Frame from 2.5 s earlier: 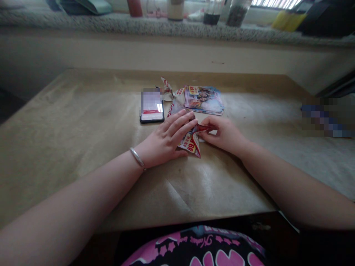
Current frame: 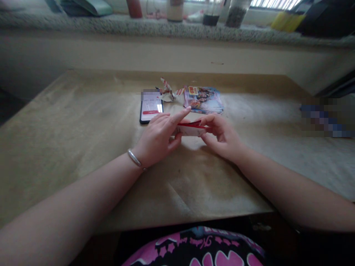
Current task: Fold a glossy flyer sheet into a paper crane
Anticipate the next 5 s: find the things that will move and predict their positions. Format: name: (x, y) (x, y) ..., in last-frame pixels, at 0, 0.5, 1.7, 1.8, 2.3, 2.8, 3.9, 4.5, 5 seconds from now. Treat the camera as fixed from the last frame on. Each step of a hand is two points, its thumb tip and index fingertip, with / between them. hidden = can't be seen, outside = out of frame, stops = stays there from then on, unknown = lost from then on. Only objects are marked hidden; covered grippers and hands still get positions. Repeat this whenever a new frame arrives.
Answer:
partly folded glossy flyer sheet: (190, 129) (190, 127) (187, 119) (187, 121) (187, 123) (188, 124) (189, 120) (188, 116) (189, 115)
left hand: (178, 133)/(191, 109) (180, 133)/(192, 111) (196, 119)/(191, 116) (196, 122)/(189, 121) (194, 123)/(191, 122) (190, 123)/(190, 123) (186, 122)/(186, 118) (186, 122)/(184, 122) (188, 124)/(187, 124)
right hand: (199, 136)/(199, 128) (196, 130)/(201, 126) (194, 121)/(199, 123) (194, 123)/(198, 125) (195, 126)/(196, 125) (194, 127)/(194, 129) (199, 122)/(198, 127) stops

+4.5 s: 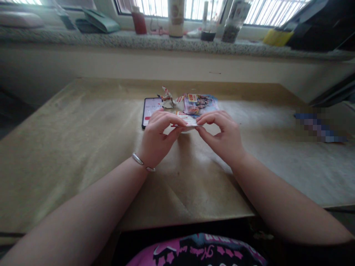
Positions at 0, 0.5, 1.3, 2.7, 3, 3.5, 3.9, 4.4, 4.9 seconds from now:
partly folded glossy flyer sheet: (187, 122) (188, 121) (190, 123) (191, 129) (191, 128) (192, 128) (191, 128) (192, 125) (193, 125)
left hand: (186, 127)/(184, 128) (187, 129)/(186, 129) (189, 130)/(188, 132) (190, 132)/(190, 135) (191, 133)/(190, 136) (188, 132)/(186, 137) stops
right hand: (198, 127)/(199, 128) (197, 129)/(198, 131) (197, 130)/(197, 133) (198, 135)/(196, 135) (198, 135)/(195, 136) (200, 132)/(197, 134) (197, 132)/(195, 134) (201, 131)/(198, 133) (202, 129)/(199, 131)

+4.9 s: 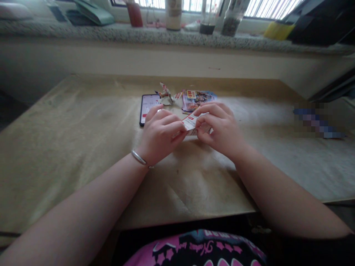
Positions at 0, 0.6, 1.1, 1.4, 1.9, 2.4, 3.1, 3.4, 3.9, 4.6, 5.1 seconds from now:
partly folded glossy flyer sheet: (191, 123) (191, 119) (189, 113) (187, 116) (188, 122) (186, 130) stops
left hand: (187, 130)/(182, 134) (187, 130)/(182, 129) (173, 118)/(176, 121) (173, 120)/(177, 126) (174, 127)/(177, 133) (180, 132)/(177, 133) (186, 146)/(190, 139) (186, 147)/(191, 141) (188, 150)/(190, 151) (189, 154)/(190, 158) (189, 148)/(190, 149)
right hand: (200, 127)/(196, 129) (197, 125)/(196, 128) (197, 125)/(197, 128) (196, 127)/(197, 128) (197, 131)/(196, 131) (198, 140)/(198, 143) (202, 137)/(197, 136) (198, 136)/(196, 137) (197, 137)/(194, 137) (196, 137)/(194, 136) (196, 130)/(195, 130)

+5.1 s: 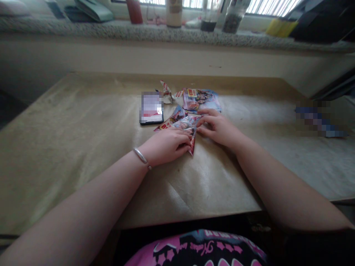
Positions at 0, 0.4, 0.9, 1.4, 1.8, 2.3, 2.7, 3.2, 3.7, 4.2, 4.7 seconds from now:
left hand: (190, 147)/(191, 148) (191, 147)/(191, 146) (192, 148)/(192, 147) (190, 148)/(195, 145) (189, 147)/(194, 141) (190, 148)/(195, 141) (189, 148)/(192, 142) (187, 145)/(193, 116) (187, 145)/(189, 107) (188, 143)/(188, 105) (189, 140)/(190, 109)
right hand: (198, 129)/(196, 129) (199, 126)/(198, 125) (202, 122)/(197, 122) (201, 118)/(201, 109) (196, 123)/(201, 113) (196, 121)/(200, 114) (195, 121)/(205, 122) (193, 126)/(201, 127) (193, 131)/(194, 132) (192, 128)/(192, 128) (189, 128)/(191, 130)

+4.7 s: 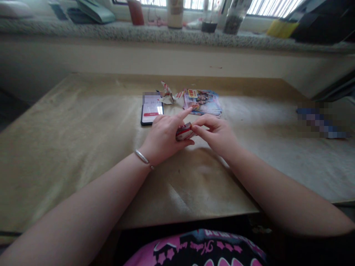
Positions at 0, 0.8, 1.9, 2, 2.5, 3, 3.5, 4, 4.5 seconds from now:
partly folded glossy flyer sheet: (185, 132) (182, 128) (188, 125) (188, 124) (188, 118) (189, 118) stops
left hand: (189, 141)/(191, 110) (193, 128)/(189, 125) (187, 124)/(188, 125) (189, 125)/(188, 126) (190, 125)/(187, 126) (189, 124)/(186, 126) (190, 125)/(186, 126) (190, 126)/(185, 129) (192, 130)/(188, 131)
right hand: (190, 129)/(191, 131) (194, 127)/(194, 129) (195, 126)/(196, 130) (196, 127)/(197, 131) (198, 128)/(198, 129) (199, 126)/(200, 128) (203, 124)/(201, 127) (201, 128)/(198, 129) (197, 130)/(197, 133)

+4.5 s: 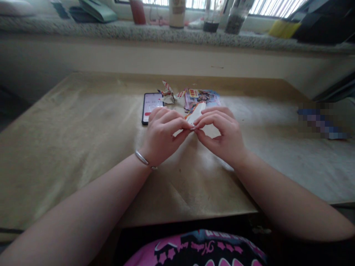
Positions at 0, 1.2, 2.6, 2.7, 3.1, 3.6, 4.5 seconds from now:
partly folded glossy flyer sheet: (194, 117) (194, 120) (196, 126) (196, 124) (196, 125) (197, 123) (197, 116)
left hand: (194, 130)/(189, 130) (191, 130)/(190, 133) (191, 130)/(186, 136) (190, 130)/(185, 136) (190, 130)/(185, 135) (187, 128)/(182, 133) (182, 121)/(183, 122)
right hand: (199, 130)/(198, 132) (200, 132)/(198, 134) (204, 129)/(202, 131) (205, 128)/(204, 130) (206, 128)/(205, 129) (207, 127)/(203, 125) (206, 122)/(205, 124)

